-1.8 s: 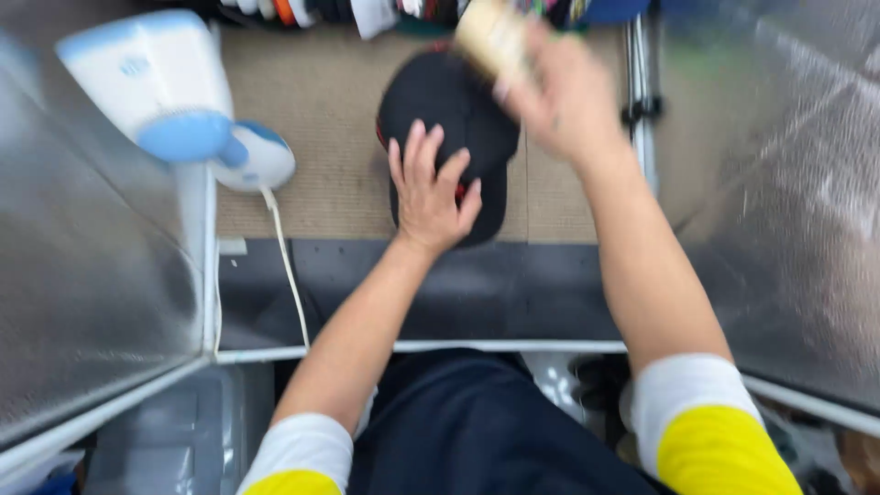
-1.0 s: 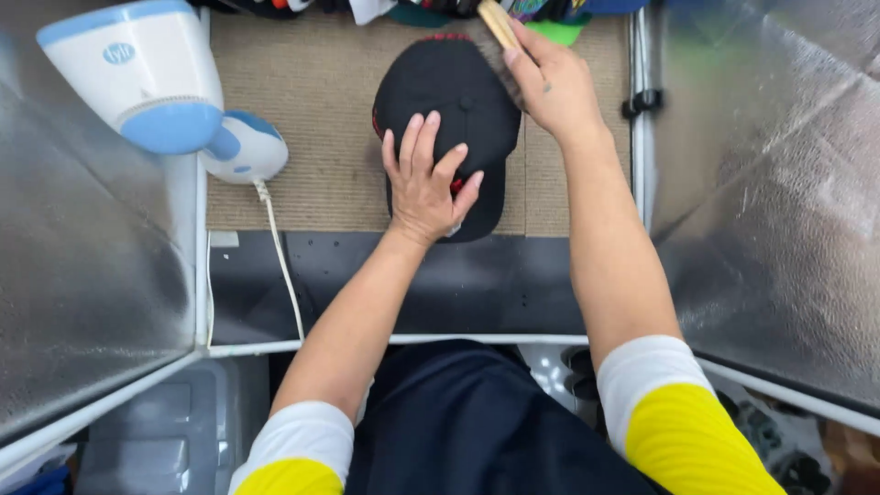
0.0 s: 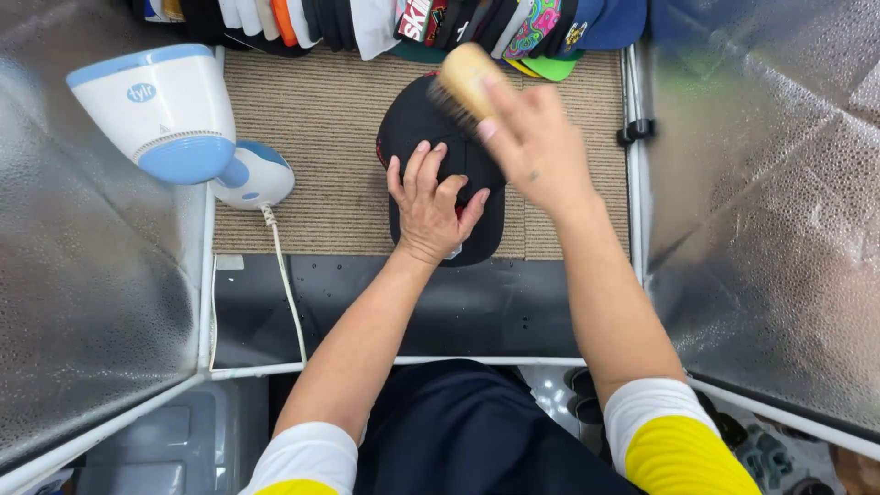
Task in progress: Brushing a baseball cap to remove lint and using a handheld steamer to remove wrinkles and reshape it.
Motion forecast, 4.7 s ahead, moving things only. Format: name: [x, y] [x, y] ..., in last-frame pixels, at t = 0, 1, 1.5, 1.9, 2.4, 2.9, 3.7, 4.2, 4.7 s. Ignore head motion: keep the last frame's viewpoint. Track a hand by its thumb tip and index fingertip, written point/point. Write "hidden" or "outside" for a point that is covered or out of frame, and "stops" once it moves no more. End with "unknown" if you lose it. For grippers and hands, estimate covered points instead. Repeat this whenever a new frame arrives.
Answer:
wooden bristle brush: [474, 94] [505, 146] [468, 101] [540, 124] [467, 105] [522, 108] [393, 90] [429, 122] [448, 146]
left hand: [487, 194]/[462, 183] [487, 199]/[464, 185] [480, 194]/[464, 181] [478, 193]/[464, 182] [462, 140]/[476, 109] [531, 139]/[528, 105] [397, 94]/[379, 71] [448, 154]/[436, 117] [464, 177]/[456, 143]
right hand: [488, 126]/[488, 83] [509, 174]/[527, 136] [477, 127]/[473, 89] [541, 139]/[560, 113] [447, 197]/[453, 173] [435, 197]/[445, 181] [453, 200]/[454, 181] [471, 180]/[471, 173] [513, 145]/[506, 139]

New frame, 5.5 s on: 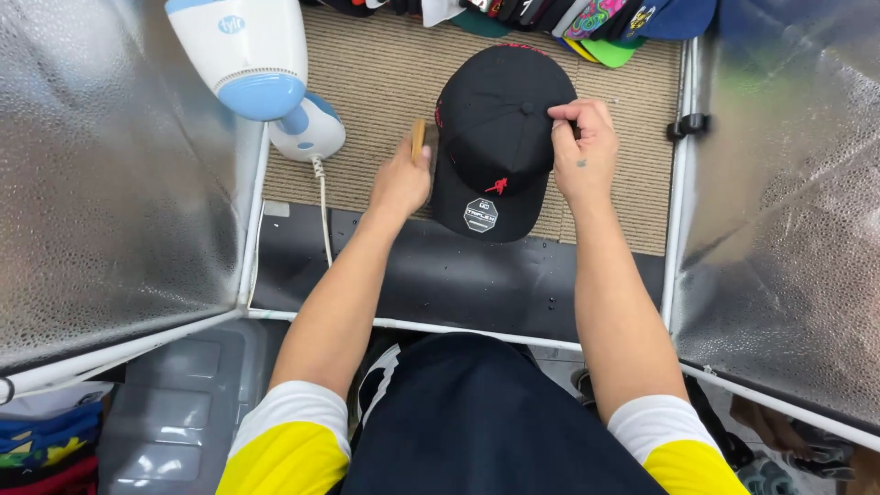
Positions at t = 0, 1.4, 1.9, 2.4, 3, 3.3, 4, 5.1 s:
wooden bristle brush: [419, 148] [422, 109] [451, 80] [493, 93] [543, 110] [421, 145] [466, 63] hidden
left hand: [428, 146]/[411, 135] [421, 115]/[407, 99] [467, 110]/[453, 69] unknown
right hand: [563, 119]/[551, 112] [539, 145]/[576, 110] [519, 165]/[536, 138] [516, 165]/[533, 142] [538, 159]/[548, 145] [533, 155]/[546, 146] [537, 154]/[544, 148] [544, 76]/[543, 79]

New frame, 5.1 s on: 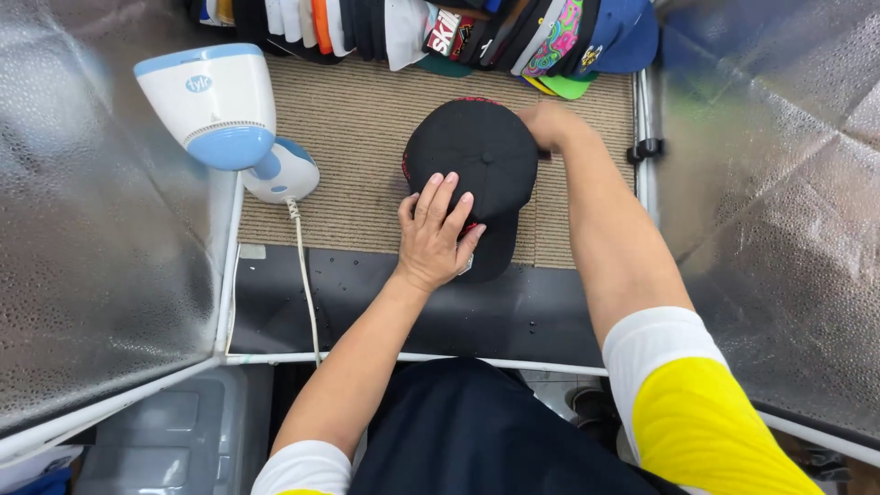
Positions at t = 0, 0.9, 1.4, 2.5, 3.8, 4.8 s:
wooden bristle brush: hidden [510, 176] [422, 265] [505, 247] [594, 225] [594, 225]
left hand: [480, 222]/[468, 196] [445, 134]/[451, 116] [473, 142]/[472, 115] [465, 145]/[467, 117] [436, 119]/[431, 137] [440, 162]/[408, 150]
right hand: [503, 109]/[503, 111] [519, 204]/[535, 172] [421, 285]/[430, 253] [509, 270]/[525, 248] [522, 119]/[513, 132] [514, 165]/[528, 151]

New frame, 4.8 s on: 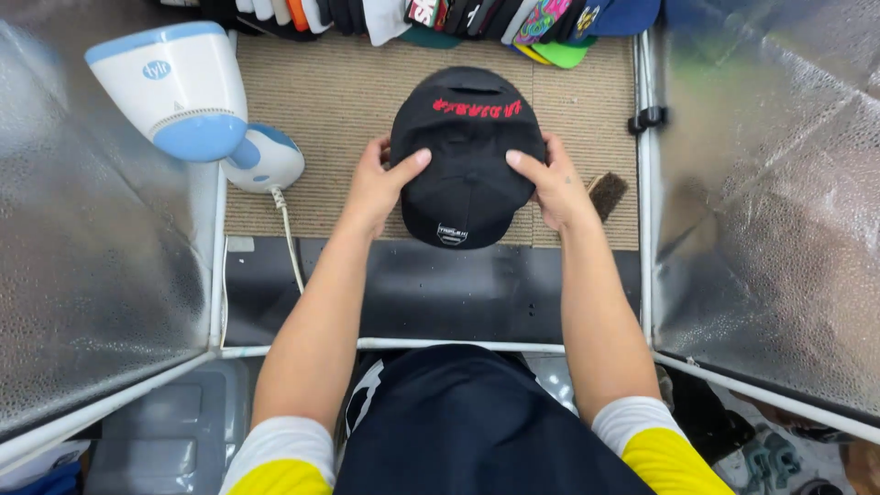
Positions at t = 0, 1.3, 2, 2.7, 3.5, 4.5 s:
black baseball cap with red logo: [465, 154] [453, 230] [436, 239] [442, 249] [465, 226] [462, 243]
left hand: [430, 146]/[397, 134] [392, 188]/[383, 200] [451, 205]/[443, 206] [452, 228]/[450, 213] [391, 201]/[393, 187] [443, 170]/[441, 171]
right hand: [509, 147]/[525, 130] [519, 174]/[519, 181] [498, 181]/[506, 174] [474, 243]/[471, 216] [518, 225]/[492, 207] [538, 211]/[517, 200]

